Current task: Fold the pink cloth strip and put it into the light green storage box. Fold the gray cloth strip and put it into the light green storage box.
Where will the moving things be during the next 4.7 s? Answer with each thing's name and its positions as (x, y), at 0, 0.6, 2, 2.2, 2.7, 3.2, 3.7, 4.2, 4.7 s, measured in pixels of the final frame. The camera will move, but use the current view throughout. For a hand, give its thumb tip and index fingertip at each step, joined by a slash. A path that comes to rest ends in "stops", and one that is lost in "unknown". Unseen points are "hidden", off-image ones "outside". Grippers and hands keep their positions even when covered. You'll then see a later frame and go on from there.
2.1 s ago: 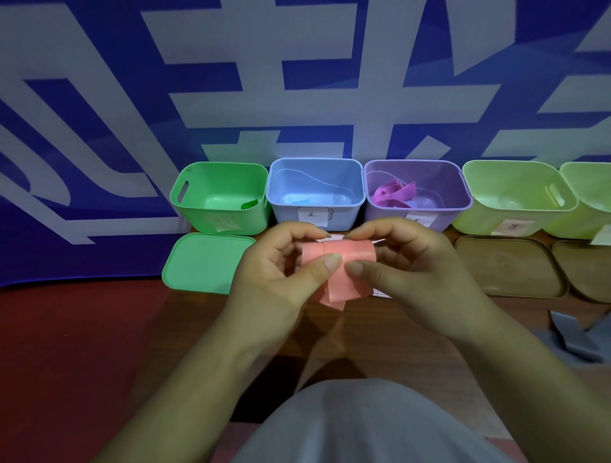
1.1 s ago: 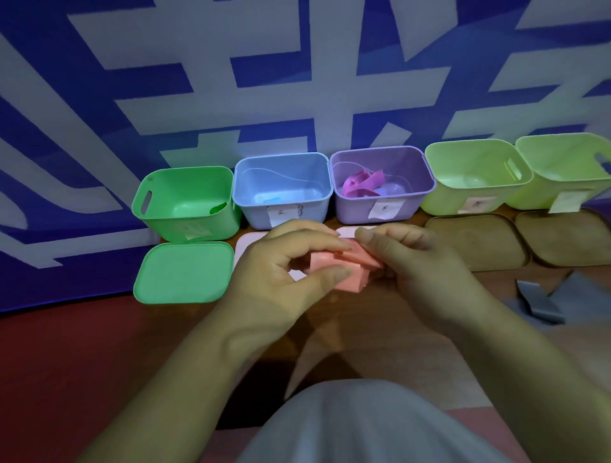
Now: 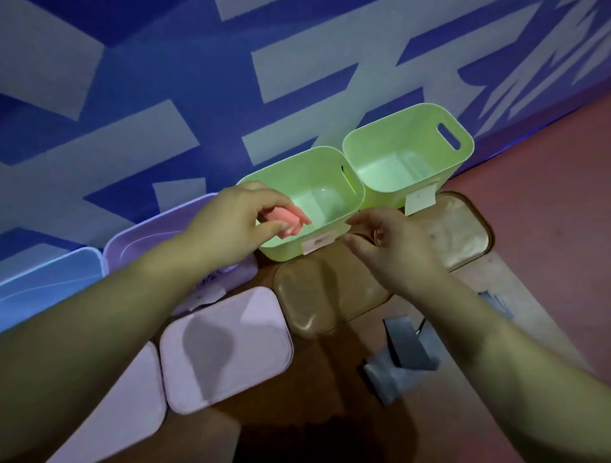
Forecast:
pink cloth strip: (284, 221) (338, 211) (343, 207) stops
gray cloth strip: (405, 348) (405, 348) (405, 348) (405, 348) (394, 351) (388, 373) (343, 409) outside outside
gray cloth strip: hidden hidden hidden hidden (457, 307) (457, 307) (457, 307) (457, 307) (445, 311)
left hand: (289, 225)/(303, 213) (341, 218)/(339, 205) (346, 211)/(345, 192) (339, 207)/(337, 185) (365, 359)/(355, 316) (374, 364)/(360, 332) (319, 403)/(312, 412) (251, 456)/outside outside
right hand: (344, 235)/(348, 223) (350, 205)/(367, 183) (367, 225)/(380, 180) (379, 243)/(390, 202) (401, 350)/(406, 316) (400, 384)/(393, 331) (394, 406)/(382, 346) (382, 385)/(361, 355) (390, 392)/(370, 366)

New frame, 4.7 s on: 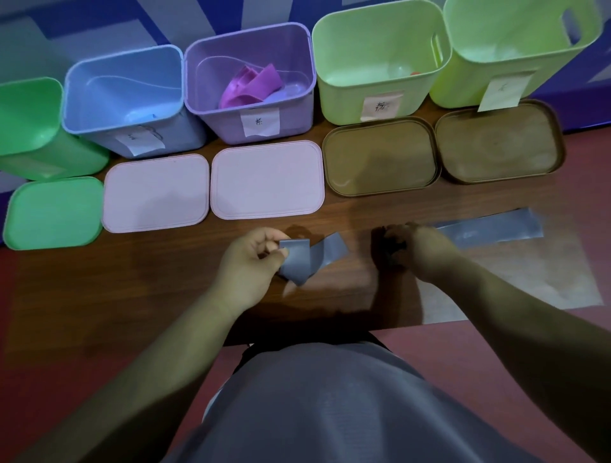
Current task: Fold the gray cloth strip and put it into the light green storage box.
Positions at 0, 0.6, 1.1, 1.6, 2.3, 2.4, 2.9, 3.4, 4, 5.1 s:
gray cloth strip: (304, 260) (308, 260) (245, 237) (69, 305) (84, 302) (121, 295) (255, 266) (329, 263) (342, 231) (303, 255)
gray cloth strip: (473, 232) (476, 239) (326, 252) (253, 242) (258, 242) (263, 247) hidden hidden hidden hidden
gray cloth strip: hidden hidden (464, 234) (464, 234) (464, 234) (464, 234) (477, 233) (472, 233) (417, 234) (340, 229)
left hand: (282, 251)/(289, 242) (294, 242)/(297, 238) (236, 223)/(235, 221) (110, 249)/(109, 246) (111, 263)/(111, 246) (145, 250)/(136, 237) (255, 246)/(262, 243) (318, 257)/(325, 250) (324, 214)/(336, 210) (298, 200)/(315, 180)
right hand: (398, 255)/(387, 233) (393, 251)/(393, 238) (291, 255)/(285, 250) (137, 262)/(129, 246) (157, 251)/(148, 225) (172, 253)/(166, 232) (385, 239)/(383, 229) (395, 239)/(382, 223) (420, 218)/(411, 218) (343, 209)/(341, 197)

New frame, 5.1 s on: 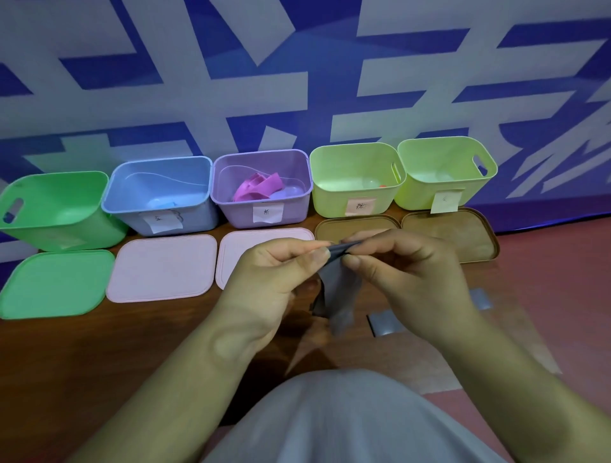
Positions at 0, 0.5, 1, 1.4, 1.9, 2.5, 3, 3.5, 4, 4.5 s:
gray cloth strip: (334, 284) (346, 287) (330, 299) (327, 303) (332, 289) (352, 230) (358, 260) (321, 165) (276, 142) (212, 139)
gray cloth strip: (391, 322) (391, 322) (391, 322) (449, 304) (397, 306) (360, 249) (365, 263) hidden hidden hidden
left hand: (325, 256)/(333, 245) (333, 256)/(337, 245) (313, 286)/(324, 275) (304, 295)/(308, 283) (310, 272)/(315, 261) (341, 203)/(346, 191) (341, 199)/(352, 187) (294, 87)/(289, 31) (247, 52)/outside (191, 62)/outside
right hand: (353, 262)/(351, 254) (362, 254)/(362, 243) (379, 314)/(368, 302) (380, 327)/(371, 318) (390, 298)/(392, 300) (379, 231)/(385, 222) (373, 204)/(381, 195) (331, 70)/(345, 47) outside (221, 68)/(200, 3)

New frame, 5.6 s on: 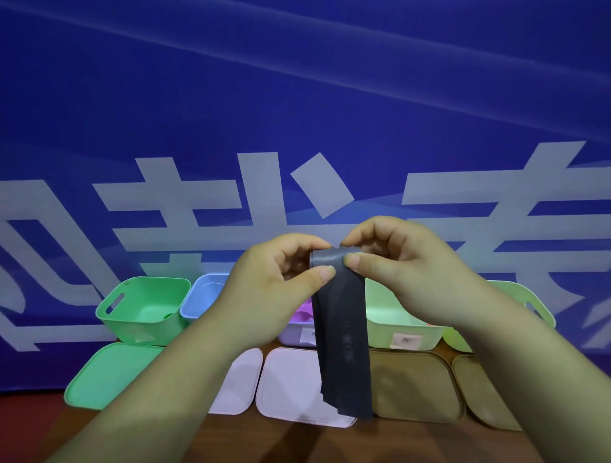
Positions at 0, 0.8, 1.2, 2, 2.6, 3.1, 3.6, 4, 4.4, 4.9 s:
gray cloth strip: (341, 327) (369, 371) (366, 376) (363, 371) (363, 363) (360, 356) (357, 368) (361, 360) (361, 367) (363, 365)
left hand: (329, 271)/(335, 249) (353, 317)/(358, 307) (358, 317)/(363, 310) (361, 332)/(367, 306) (359, 317)/(362, 299) (355, 331)/(357, 295) (357, 335)/(358, 300) (359, 327)/(354, 295) (359, 339)/(358, 300) (356, 334)/(357, 306)
right hand: (348, 257)/(344, 251) (376, 336)/(372, 311) (377, 338)/(371, 314) (381, 323)/(372, 310) (371, 334)/(369, 303) (371, 325)/(370, 298) (376, 325)/(368, 304) (369, 342)/(369, 304) (373, 335)/(373, 304) (379, 329)/(369, 309)

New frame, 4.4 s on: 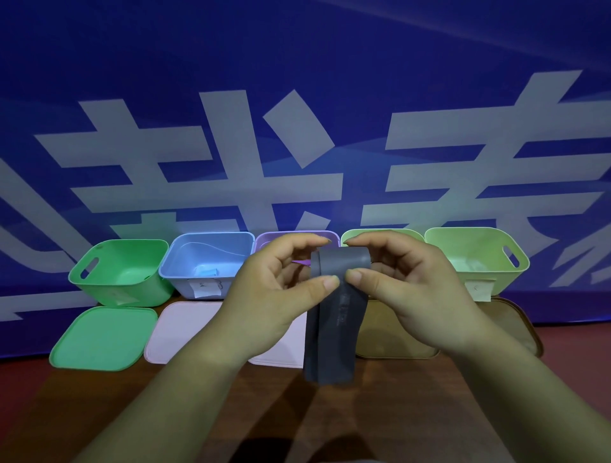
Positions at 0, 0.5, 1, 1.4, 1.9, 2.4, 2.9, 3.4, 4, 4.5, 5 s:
gray cloth strip: (335, 310) (337, 308) (338, 301) (336, 308) (337, 310) (336, 307) (341, 301) (339, 303) (342, 298) (335, 290) (327, 288)
left hand: (334, 282)/(332, 243) (330, 278)/(331, 249) (332, 270)/(331, 248) (339, 289)/(331, 242) (337, 291)/(332, 250) (335, 283)/(333, 254) (336, 298)/(335, 254) (337, 289)/(329, 250) (339, 307)/(334, 249) (333, 291)/(324, 242) (323, 279)/(320, 241)
right hand: (348, 278)/(348, 247) (353, 271)/(344, 252) (349, 286)/(348, 251) (356, 276)/(348, 249) (349, 276)/(345, 249) (348, 299)/(347, 259) (357, 278)/(349, 253) (353, 305)/(349, 253) (359, 281)/(351, 256) (353, 269)/(345, 239) (340, 291)/(338, 244)

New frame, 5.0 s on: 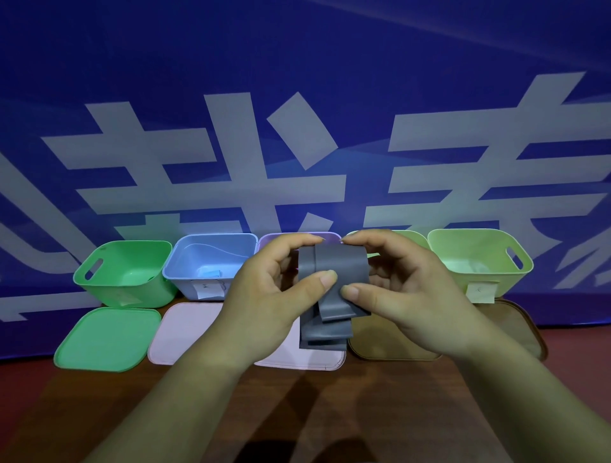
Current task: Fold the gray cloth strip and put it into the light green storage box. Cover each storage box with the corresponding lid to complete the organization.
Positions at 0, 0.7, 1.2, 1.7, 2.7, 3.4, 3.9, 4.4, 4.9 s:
gray cloth strip: (332, 288) (333, 286) (334, 288) (339, 280) (414, 269) (489, 242) (497, 278) (500, 276) (525, 251)
brown translucent lid: (509, 325) (509, 325) (509, 325) (509, 325) (509, 325) (509, 325) (509, 325) (523, 301) (598, 257)
left hand: (329, 280)/(325, 242) (335, 292)/(328, 245) (332, 274)/(331, 243) (336, 301)/(338, 238) (416, 271)/(421, 239) (492, 244)/(499, 234) (492, 276)/(504, 274) (493, 278)/(506, 264) (536, 249)/(537, 236)
right hand: (346, 292)/(343, 245) (352, 272)/(344, 240) (357, 275)/(348, 254) (361, 261)/(356, 245) (438, 263)/(431, 247) (517, 306)/(526, 299) (511, 327)/(532, 315) (548, 304)/(539, 300) (580, 261)/(577, 259)

